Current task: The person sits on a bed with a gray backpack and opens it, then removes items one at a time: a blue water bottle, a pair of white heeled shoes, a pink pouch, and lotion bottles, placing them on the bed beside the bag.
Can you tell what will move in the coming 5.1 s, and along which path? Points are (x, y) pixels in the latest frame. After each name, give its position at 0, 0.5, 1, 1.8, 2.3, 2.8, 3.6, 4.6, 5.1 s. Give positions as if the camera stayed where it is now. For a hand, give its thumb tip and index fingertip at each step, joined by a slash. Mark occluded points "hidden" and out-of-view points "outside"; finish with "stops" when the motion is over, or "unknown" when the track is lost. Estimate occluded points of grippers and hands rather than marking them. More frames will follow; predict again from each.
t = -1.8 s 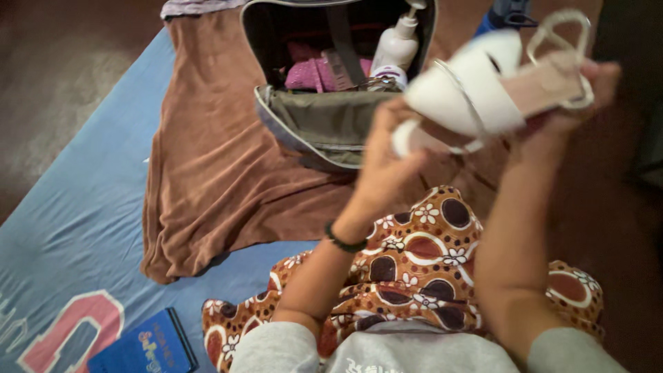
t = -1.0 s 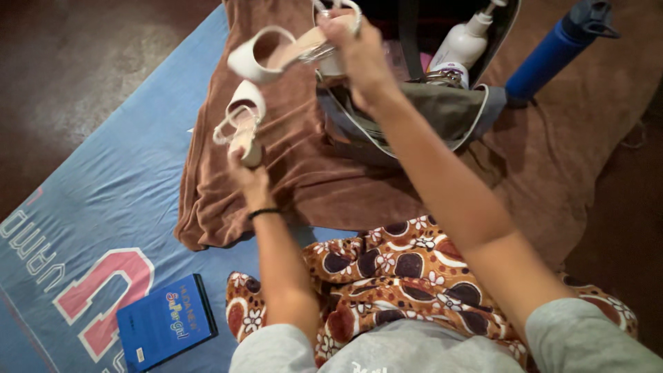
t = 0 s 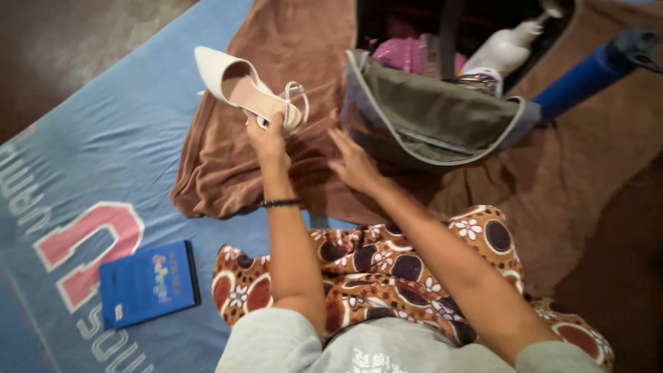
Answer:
white heeled shoe: (247, 90) (228, 122) (235, 127) stops
white pump lotion bottle: (502, 53) (502, 53) (502, 53) (485, 53) (491, 26) (607, 66) (566, 107) stops
small white jar with purple label: (483, 80) (483, 80) (483, 80) (483, 80) (483, 80) (483, 80) (483, 80) (539, 152) (554, 148)
gray backpack: (445, 78) (445, 78) (445, 78) (434, 77) (434, 77) (429, 78) stops
left hand: (276, 113)/(264, 104) (221, 138)/(223, 138) (252, 82)/(234, 66) (459, 100)/(457, 88) (454, 104)/(452, 87) (450, 112)/(454, 91) stops
right hand: (330, 168)/(332, 129) (341, 191)/(336, 159) (340, 190)/(333, 157) (471, 61)/(517, 32) (492, 51)/(505, 11) (620, 69)/outside (557, 114)/(607, 106) (549, 150)/(549, 152) (566, 122)/(582, 119)

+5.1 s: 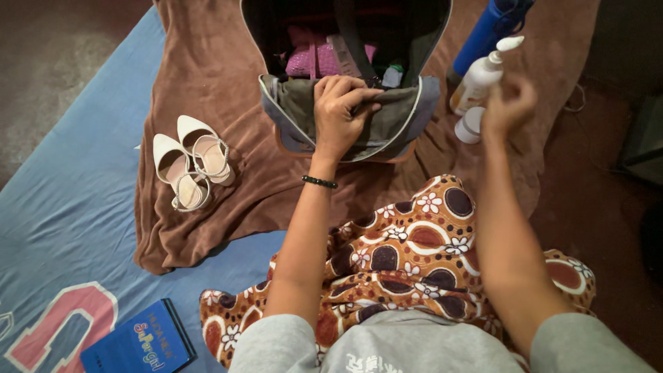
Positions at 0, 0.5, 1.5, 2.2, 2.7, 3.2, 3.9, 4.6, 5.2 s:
round beige compact: hidden hidden (345, 89) (478, 71) (431, 127) (433, 135) (469, 118) stops
thin-framed eyeglasses: hidden hidden (320, 77) (406, 99) (436, 107) (435, 123) stops
slim pale pink box: (343, 55) (343, 55) (343, 55) (343, 55) (343, 55) (343, 55) (343, 55) (343, 55) (328, 53)
left hand: (378, 105)/(377, 90) (296, 102)/(300, 64) (314, 111)/(329, 109) (311, 100)/(323, 98) (315, 97)/(327, 95) (315, 95)/(325, 95) (314, 97)/(325, 97) (315, 108)/(325, 108) (315, 111)/(322, 112)
right hand: (495, 85)/(508, 79) (419, 54)/(456, 12) (356, 92)/(357, 73) (498, 71)/(482, 63) (445, 124)/(443, 124) (439, 127)/(452, 112) (460, 120)/(481, 107) (392, 61)/(390, 51) (342, 85)/(359, 50)

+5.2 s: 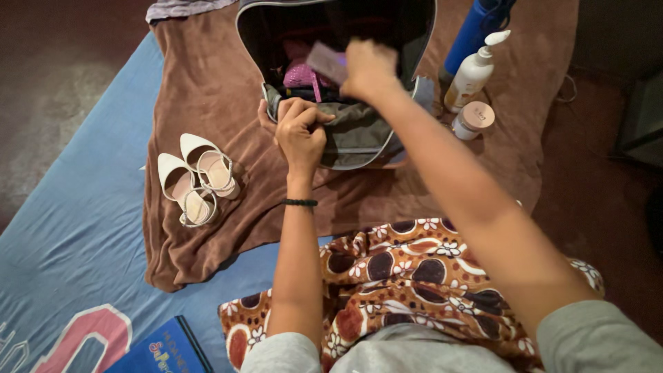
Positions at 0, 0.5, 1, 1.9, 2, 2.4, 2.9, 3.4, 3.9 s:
slim pale pink box: (328, 62) (478, 102) (473, 111) (478, 116) stops
pink textured pouch: (307, 73) (307, 73) (307, 73) (314, 70) (317, 72) (370, 45) (415, 79) (243, 156) (261, 184)
left hand: (320, 120)/(327, 121) (315, 119)/(323, 120) (314, 118)/(322, 120) (318, 125)/(329, 123) (319, 124)/(330, 120) (375, 96)/(326, 68) (411, 100)/(390, 70) (246, 169)/(234, 165) (265, 201)/(244, 208)
right hand: (343, 92)/(357, 57) (485, 121)/(496, 100) (481, 125)/(494, 103) (339, 81)/(326, 43) (336, 78)/(326, 42) (403, 55)/(439, 9) (417, 128)/(428, 57) (448, 123)/(446, 119) (403, 160)/(408, 161)

